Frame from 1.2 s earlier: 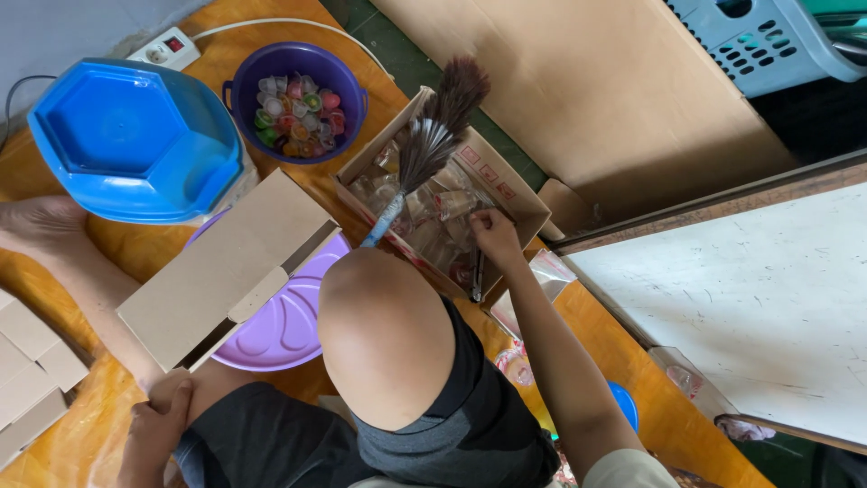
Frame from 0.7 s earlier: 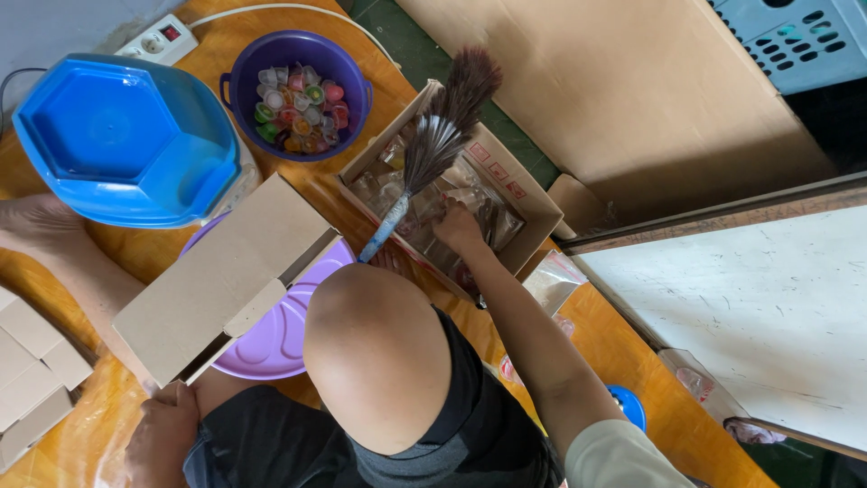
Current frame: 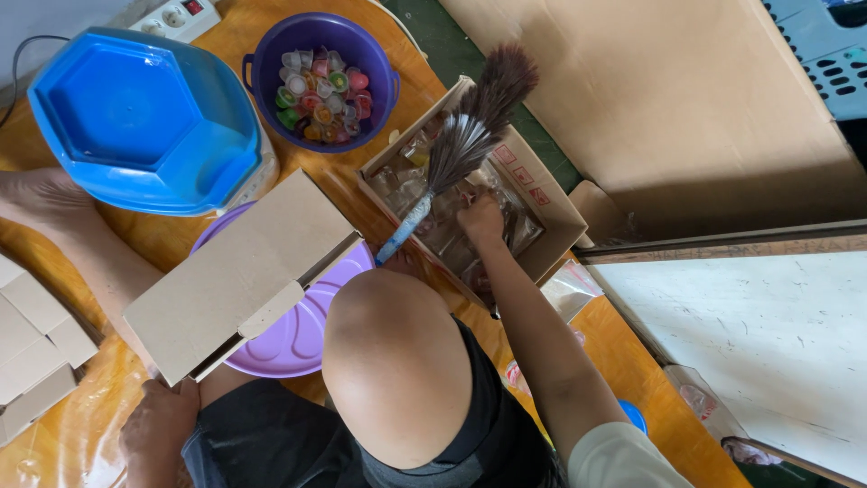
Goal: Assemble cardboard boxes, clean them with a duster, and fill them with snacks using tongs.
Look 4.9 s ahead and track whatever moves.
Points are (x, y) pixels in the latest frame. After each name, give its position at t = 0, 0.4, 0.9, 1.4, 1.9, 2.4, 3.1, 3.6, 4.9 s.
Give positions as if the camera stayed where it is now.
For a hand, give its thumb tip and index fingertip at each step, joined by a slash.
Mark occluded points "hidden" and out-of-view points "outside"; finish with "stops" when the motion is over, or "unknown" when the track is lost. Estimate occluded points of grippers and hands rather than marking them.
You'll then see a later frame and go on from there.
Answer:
long brown cardboard box with flap lid: (241, 278) (241, 278) (241, 278) (241, 278) (241, 278) (241, 278) (241, 278) (245, 277) (267, 264)
clear sealed water cup with red label: hidden (476, 208) (472, 205) (494, 186) (516, 143) (390, 110) (360, 143) (323, 275) (297, 268)
left hand: (185, 376)/(164, 398) (193, 384)/(154, 385) (194, 374)/(160, 398) (197, 364)/(158, 393) (201, 352)/(163, 380) (200, 357)/(150, 377) (211, 382)/(105, 340) (146, 325)/(120, 304) (151, 322)/(141, 310)
right hand: (459, 208)/(465, 196) (465, 223)/(462, 185) (468, 229)/(468, 184) (487, 206)/(503, 165) (527, 136)/(520, 102) (388, 45)/(344, 21) (328, 116)/(324, 79) (316, 313)/(289, 250) (287, 276)/(311, 249)

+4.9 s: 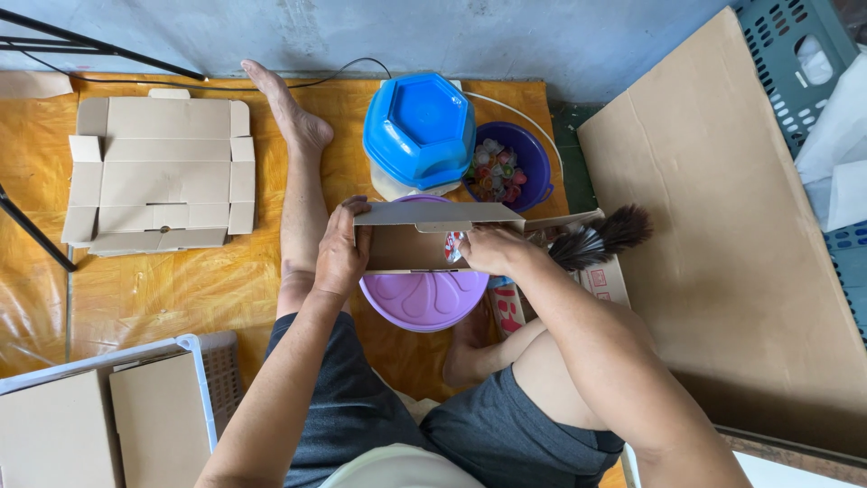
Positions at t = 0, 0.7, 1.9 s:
long brown cardboard box with flap lid: (433, 236) (427, 240) (425, 261)
clear sealed water cup with red label: (457, 247) (505, 256) hidden
left hand: (368, 220)/(367, 210) (369, 244)/(366, 214) (341, 273)/(294, 263)
right hand: (457, 244)/(468, 243) (573, 174)/(565, 167) (533, 161)/(528, 161)

